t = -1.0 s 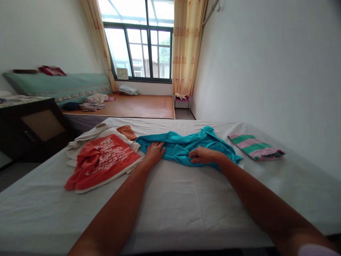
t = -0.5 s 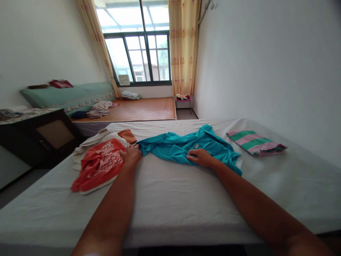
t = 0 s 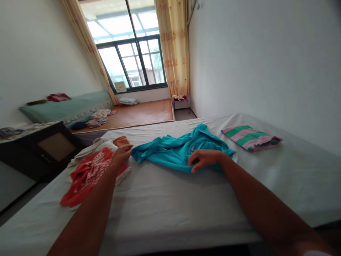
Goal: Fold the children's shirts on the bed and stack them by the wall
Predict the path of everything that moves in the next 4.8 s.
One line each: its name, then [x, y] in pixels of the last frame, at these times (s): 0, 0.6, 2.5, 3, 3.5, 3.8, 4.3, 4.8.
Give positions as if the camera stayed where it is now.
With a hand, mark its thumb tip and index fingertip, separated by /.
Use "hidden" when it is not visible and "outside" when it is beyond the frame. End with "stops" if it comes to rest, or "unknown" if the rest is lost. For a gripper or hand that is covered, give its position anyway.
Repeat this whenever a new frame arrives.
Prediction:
turquoise short-sleeved shirt: [181, 149] [175, 149] [175, 163] [176, 162] [178, 155] [176, 150] [176, 162] [177, 157]
right hand: [192, 173]/[191, 172] [193, 149]/[192, 151] [195, 135]/[197, 131] [201, 118]/[201, 118] unknown

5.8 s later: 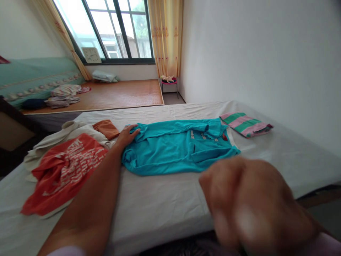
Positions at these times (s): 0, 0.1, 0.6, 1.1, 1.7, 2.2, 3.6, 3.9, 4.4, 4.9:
turquoise short-sleeved shirt: [176, 148] [172, 148] [178, 147] [177, 138] [182, 147] [189, 156] [189, 156] [178, 154] stops
left hand: [139, 131]/[138, 127] [135, 128]/[134, 124] [135, 129]/[139, 124] [117, 114]/[116, 111] [120, 167]/[118, 145] unknown
right hand: [234, 192]/[201, 180] [221, 136]/[202, 135] [210, 125]/[212, 122] [215, 106]/[215, 105] [215, 152]/[207, 145] [230, 156]/[217, 149] [238, 153]/[230, 156] [207, 132]/[201, 123] [205, 130]/[201, 124] [210, 124]/[205, 121]

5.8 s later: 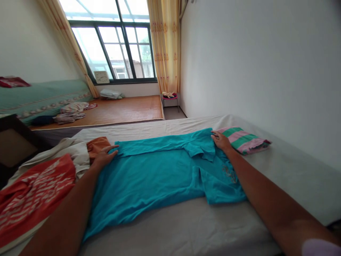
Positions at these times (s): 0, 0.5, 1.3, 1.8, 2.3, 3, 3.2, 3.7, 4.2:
left hand: [118, 151]/[119, 146] [110, 152]/[113, 145] [109, 144]/[113, 143] [147, 150]/[151, 145] [133, 157]/[136, 156] [134, 153]/[129, 146] [133, 152]/[129, 146] [134, 157]/[131, 149] [122, 187]/[127, 172]
right hand: [212, 137]/[211, 132] [214, 140]/[211, 137] [214, 140]/[211, 138] [216, 140]/[212, 137] [218, 139]/[214, 136] [199, 133]/[199, 131] [191, 141]/[188, 136] [214, 148]/[212, 141] [202, 168]/[195, 161]

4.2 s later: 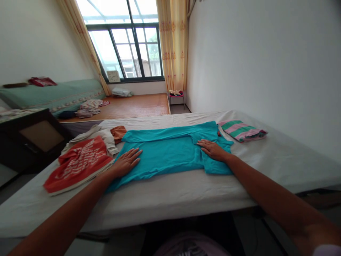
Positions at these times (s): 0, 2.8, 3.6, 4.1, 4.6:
turquoise short-sleeved shirt: [172, 151] [173, 140] stops
left hand: [139, 160]/[142, 151] [129, 147]/[129, 143] [139, 141]/[139, 140] [136, 139]/[135, 140] [131, 138]/[132, 136]
right hand: [202, 149]/[196, 144] [215, 135]/[214, 133] [216, 129]/[217, 127] [224, 135]/[221, 130] [218, 130]/[218, 130]

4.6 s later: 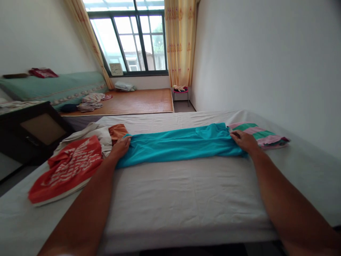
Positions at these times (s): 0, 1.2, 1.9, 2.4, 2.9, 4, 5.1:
left hand: [130, 139]/[132, 137] [134, 141]/[134, 141] [137, 139]/[137, 133] [156, 149]/[156, 141] [129, 142]/[127, 139] [125, 143]/[121, 129] [130, 142]/[125, 144]
right hand: [231, 135]/[231, 134] [216, 132]/[220, 128] [207, 126]/[208, 120] [199, 146]/[197, 137] [215, 139]/[215, 134] stops

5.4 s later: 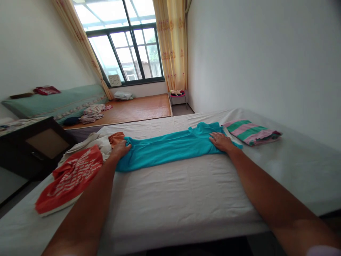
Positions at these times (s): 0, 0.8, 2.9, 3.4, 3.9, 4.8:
turquoise short-sleeved shirt: [172, 146] [190, 142] [161, 153] [161, 155] [162, 156] [158, 157]
right hand: [210, 138]/[210, 135] [209, 138]/[209, 134] [196, 142]/[197, 140] [204, 153]/[202, 150] [195, 141]/[195, 143] [174, 145]/[171, 141]

